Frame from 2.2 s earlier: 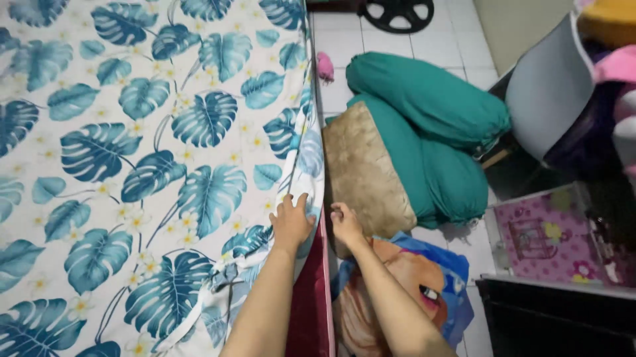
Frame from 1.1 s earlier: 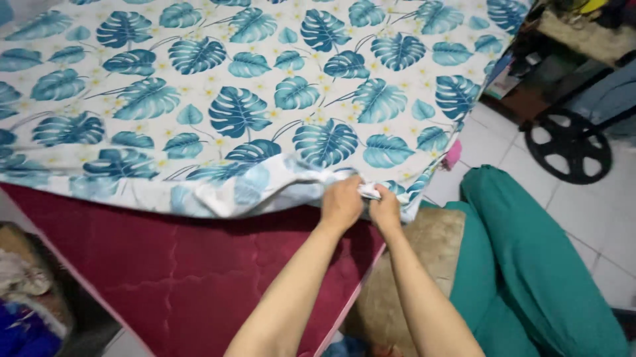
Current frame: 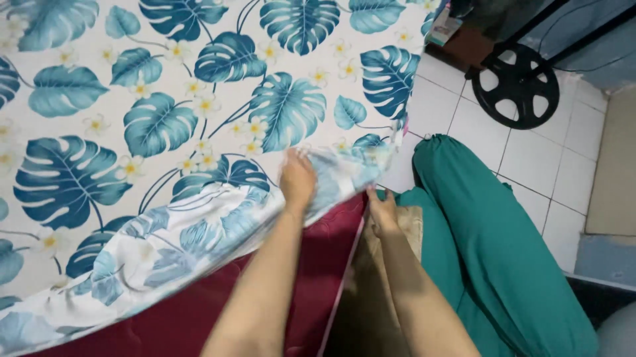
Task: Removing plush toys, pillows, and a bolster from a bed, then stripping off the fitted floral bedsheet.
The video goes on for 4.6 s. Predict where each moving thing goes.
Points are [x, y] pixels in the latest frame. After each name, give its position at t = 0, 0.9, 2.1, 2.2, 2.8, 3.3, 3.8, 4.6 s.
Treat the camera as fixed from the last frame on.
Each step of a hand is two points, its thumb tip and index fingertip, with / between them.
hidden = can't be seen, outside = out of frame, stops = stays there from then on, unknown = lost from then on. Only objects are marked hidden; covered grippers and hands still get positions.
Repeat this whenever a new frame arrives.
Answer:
white fitted bedsheet with blue leaf print: [189, 139] [197, 107] [258, 5] outside outside stops
left hand: [305, 162]/[296, 156] [333, 128]/[325, 96] outside outside outside outside outside outside
right hand: [367, 187]/[386, 183] [381, 109]/[397, 127] outside outside outside outside outside [610, 6]/[603, 0]

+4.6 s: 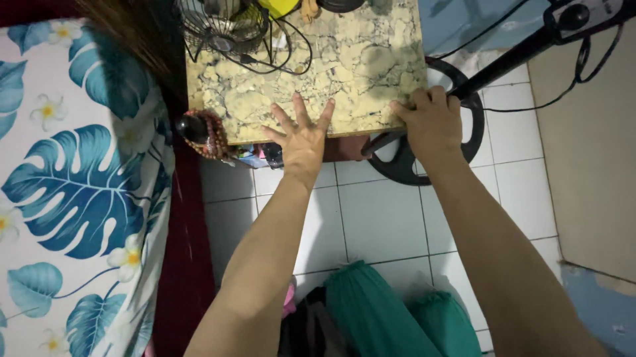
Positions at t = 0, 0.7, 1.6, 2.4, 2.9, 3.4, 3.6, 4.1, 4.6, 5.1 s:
brown stick broom: [129, 35] [129, 35] [129, 35] outside [153, 70] [432, 98] [456, 98] [433, 114] [436, 113] [237, 208]
left hand: [303, 136]/[328, 98] [300, 144]/[322, 109] [98, 115]/[47, 63] [132, 106]/[85, 48] [217, 183]/[146, 140] [353, 185]/[359, 170] [382, 190]/[381, 172] [409, 166]/[389, 168] [377, 174]/[351, 132] [186, 162]/[162, 133]
right hand: [409, 115]/[395, 105] [409, 120]/[402, 109] [118, 77]/[171, 37] [112, 32]/[143, 34] [152, 151]/[170, 135] [351, 195]/[400, 166] [387, 172]/[456, 141] [405, 142]/[416, 129] [380, 173]/[391, 172] [220, 161]/[190, 129]

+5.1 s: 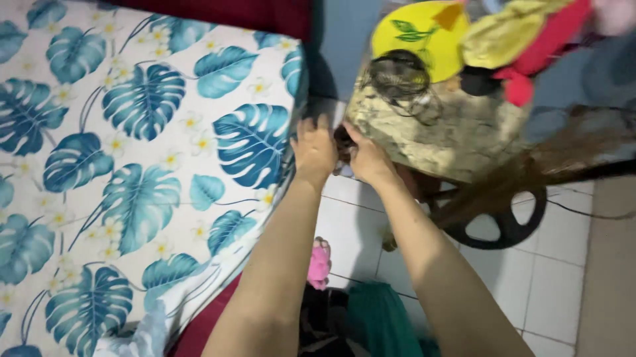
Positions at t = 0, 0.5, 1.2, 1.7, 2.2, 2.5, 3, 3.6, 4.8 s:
white fitted bedsheet with blue leaf print: [134, 169] [135, 154] [145, 169] [132, 183] [130, 193] [123, 200] [98, 164] [67, 134] [5, 278]
left hand: [331, 142]/[325, 117] [300, 142]/[280, 124] [301, 138]/[299, 137] [292, 142]/[293, 140] [286, 157]/[281, 148] [279, 187]/[271, 166] [263, 133]/[258, 114] [237, 108]/[220, 81] [154, 218]/[145, 214]
right hand: [356, 149]/[346, 122] [297, 95]/[308, 104] [312, 89]/[320, 103] [298, 94]/[306, 105] [305, 132]/[301, 134] [291, 154]/[286, 162] [292, 85]/[289, 85] [241, 71]/[247, 73] [139, 158]/[146, 133]

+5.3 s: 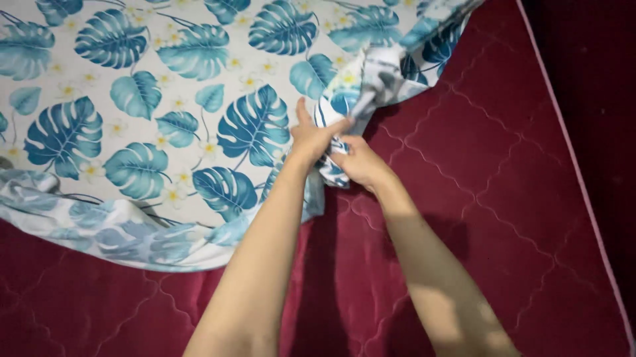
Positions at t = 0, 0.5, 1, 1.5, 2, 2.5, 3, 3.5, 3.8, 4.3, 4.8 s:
white fitted bedsheet with blue leaf print: [189, 119] [180, 136] [176, 135] [208, 132] [192, 109] [233, 70] [299, 53] [301, 23] [298, 5] [293, 6] outside
left hand: [343, 123]/[298, 101] [334, 120]/[332, 104] [291, 174]/[293, 167] [342, 187]/[324, 141] [352, 142]/[323, 76] [358, 80]/[364, 31] [402, 53]/[379, 25] [400, 45]/[382, 29] [401, 49]/[383, 34] [391, 57]/[380, 47] [388, 37]/[374, 34]
right hand: [329, 157]/[322, 150] [372, 148]/[356, 153] [364, 122]/[349, 130] [372, 119]/[373, 109] [370, 86]/[369, 77] [383, 49]/[379, 48] [397, 30]/[415, 7] [401, 32]/[414, 10] [406, 36]/[417, 25] [409, 46]/[417, 47] outside

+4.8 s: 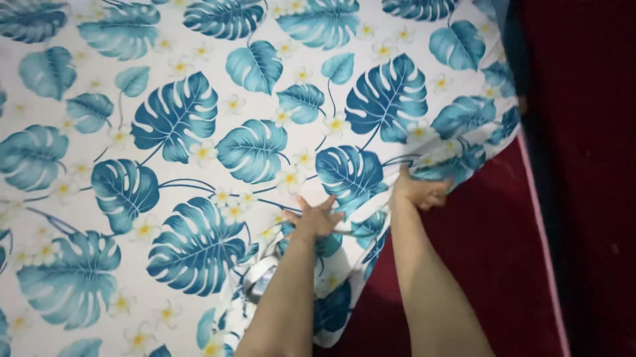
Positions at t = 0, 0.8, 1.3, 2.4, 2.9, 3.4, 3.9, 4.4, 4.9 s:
white fitted bedsheet with blue leaf print: [219, 159] [246, 124] [233, 124] [318, 89] [302, 78] [307, 80] [326, 71] [329, 64] [295, 83]
left hand: [346, 211]/[334, 193] [368, 117]/[368, 108] [424, 99]/[411, 72] [461, 45]/[459, 43] [465, 49]/[462, 50] [450, 50]/[446, 34] [447, 43]/[444, 34] [443, 24]/[440, 14] [415, 20]/[409, 16]
right hand: [403, 162]/[452, 170] [397, 110]/[402, 82] [469, 98]/[464, 70] [491, 39]/[484, 35] [488, 67]/[494, 35] [480, 45]/[476, 24] [490, 42]/[476, 9] outside [444, 7]/[438, 3]

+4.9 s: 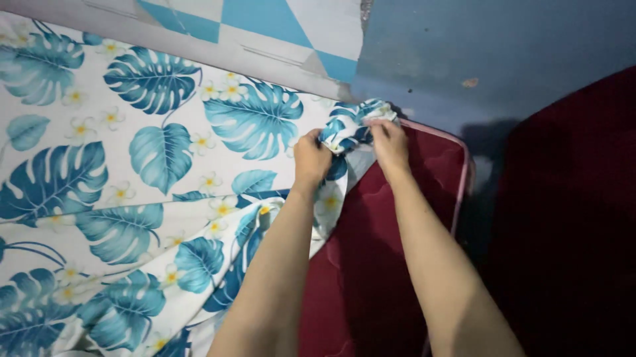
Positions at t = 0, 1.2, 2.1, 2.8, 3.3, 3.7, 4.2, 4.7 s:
white fitted bedsheet with blue leaf print: [154, 188] [9, 236] outside outside outside outside outside outside
left hand: [326, 143]/[326, 133] [198, 182]/[209, 183] [66, 223]/[83, 224] outside outside outside outside outside
right hand: [371, 133]/[368, 124] [204, 170]/[215, 150] [46, 218]/[47, 200] outside/[8, 285] outside outside outside outside

